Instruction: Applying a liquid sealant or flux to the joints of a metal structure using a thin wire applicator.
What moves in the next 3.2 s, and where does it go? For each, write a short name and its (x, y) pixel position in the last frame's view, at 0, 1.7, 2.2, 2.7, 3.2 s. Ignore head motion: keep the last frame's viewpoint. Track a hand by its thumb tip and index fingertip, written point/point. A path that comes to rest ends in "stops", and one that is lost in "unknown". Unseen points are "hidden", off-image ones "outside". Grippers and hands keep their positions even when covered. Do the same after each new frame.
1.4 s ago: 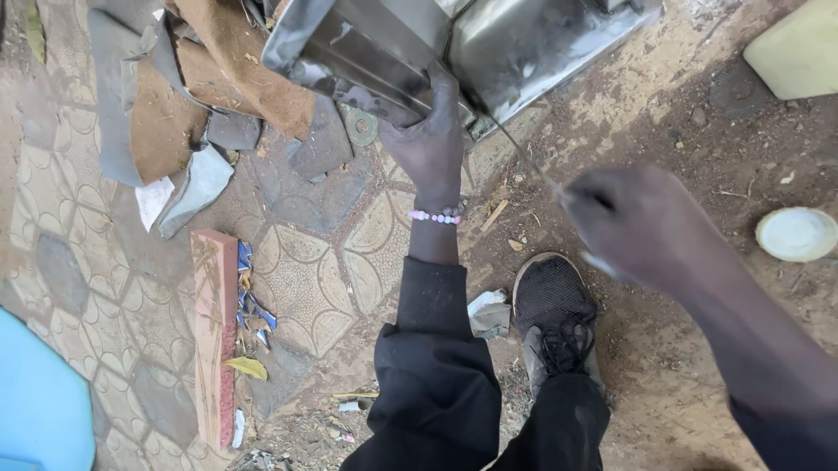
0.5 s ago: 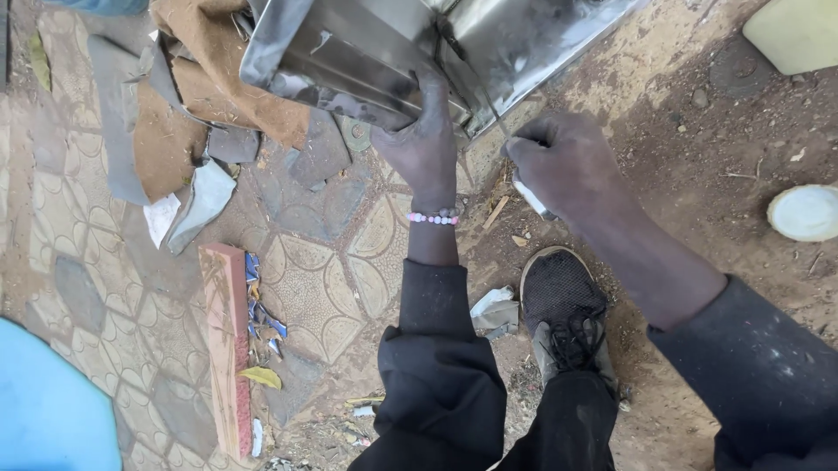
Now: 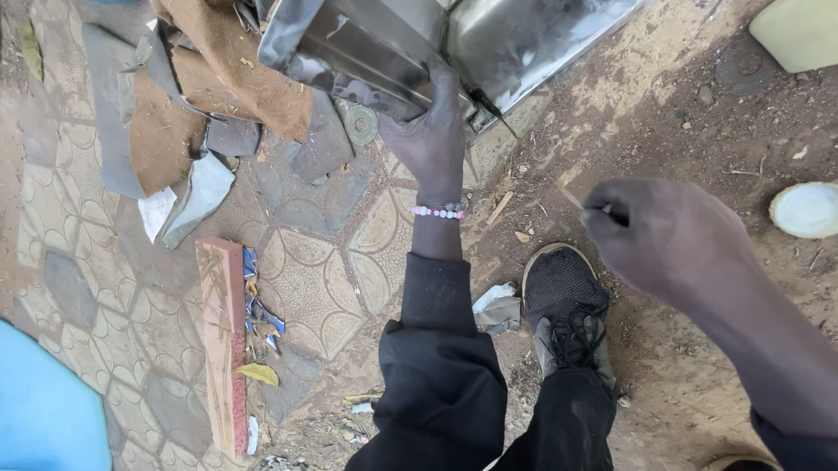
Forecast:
stainless steel box structure: (445, 47) (442, 49) (451, 38) (453, 28) (450, 37)
thin wire applicator with black tip: (543, 167) (686, 92) (673, 94) (675, 96) (652, 90)
left hand: (388, 108)/(417, 53) (442, 68)/(437, 75) (379, 119)/(411, 60) (435, 65)/(436, 67) (436, 65)/(437, 68)
right hand: (590, 213)/(588, 225) (729, 184)/(727, 184) (717, 192)/(717, 189) (716, 190)/(714, 194) (708, 176)/(703, 179)

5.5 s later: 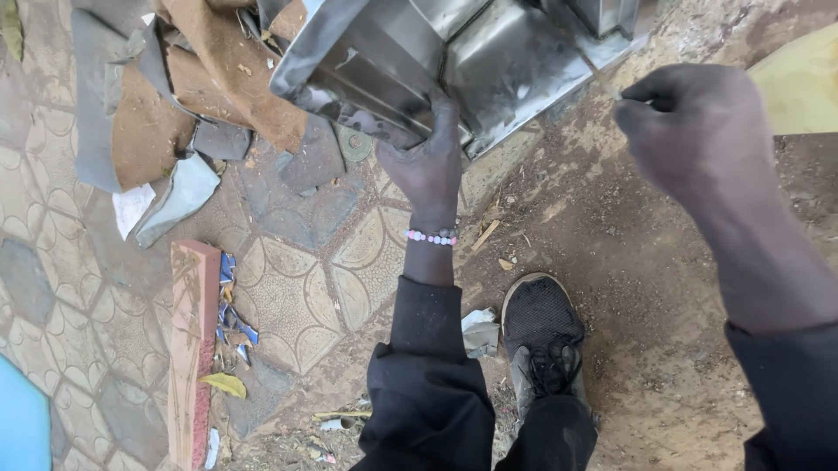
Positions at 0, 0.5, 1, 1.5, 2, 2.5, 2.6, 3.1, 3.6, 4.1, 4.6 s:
thin wire applicator with black tip: (592, 65) (502, 125) (585, 57) (509, 133) (526, 166) (500, 140) (516, 166) (520, 95) (515, 87) (538, 186) (546, 205)
left hand: (379, 126)/(412, 80) (379, 129)/(409, 81) (394, 116)/(410, 85) (377, 123)/(409, 87) (379, 130)/(417, 83) (373, 121)/(413, 74) (376, 127)/(413, 76) (366, 122)/(409, 77) (382, 130)/(410, 83) (377, 139)/(418, 81) (375, 128)/(412, 81)
right hand: (623, 109)/(619, 103) (543, 165)/(538, 179) (608, 106)/(602, 101) (547, 175)/(541, 172) (570, 212)/(563, 223) (544, 183)/(539, 186) (554, 207)/(548, 212) (564, 138)/(551, 132) (562, 127)/(551, 128) (593, 251)/(592, 232) (604, 281)/(598, 259)

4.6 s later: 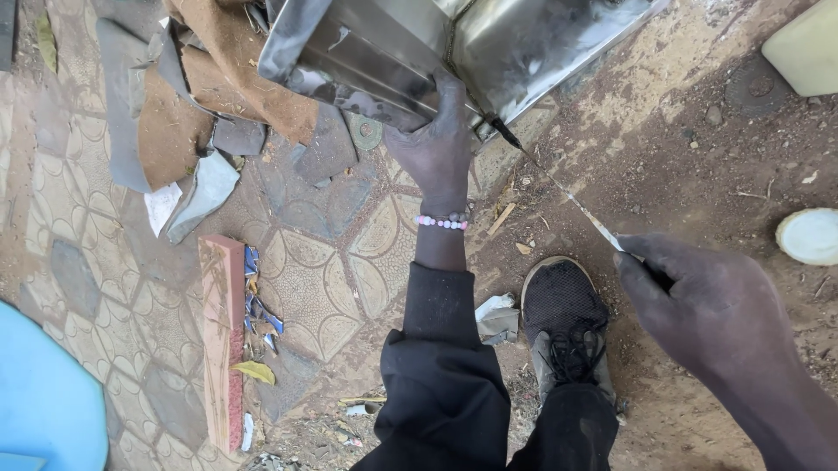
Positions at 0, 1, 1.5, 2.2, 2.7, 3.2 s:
stainless steel box structure: (453, 52) (452, 58) (452, 60) (438, 1) (449, 63) (452, 73)
thin wire applicator with black tip: (560, 187) (592, 164) (693, 108) (679, 151) (699, 124) (682, 48)
left hand: (383, 117)/(417, 66) (386, 126)/(419, 71) (389, 118)/(412, 78) (384, 72)/(385, 85) (372, 72)/(366, 46) (382, 66)/(387, 37)
right hand: (623, 264)/(618, 241) (675, 247)/(665, 225) (756, 207)/(756, 192) (770, 226)/(757, 219) (819, 214)/(808, 184) (753, 127)/(746, 93)

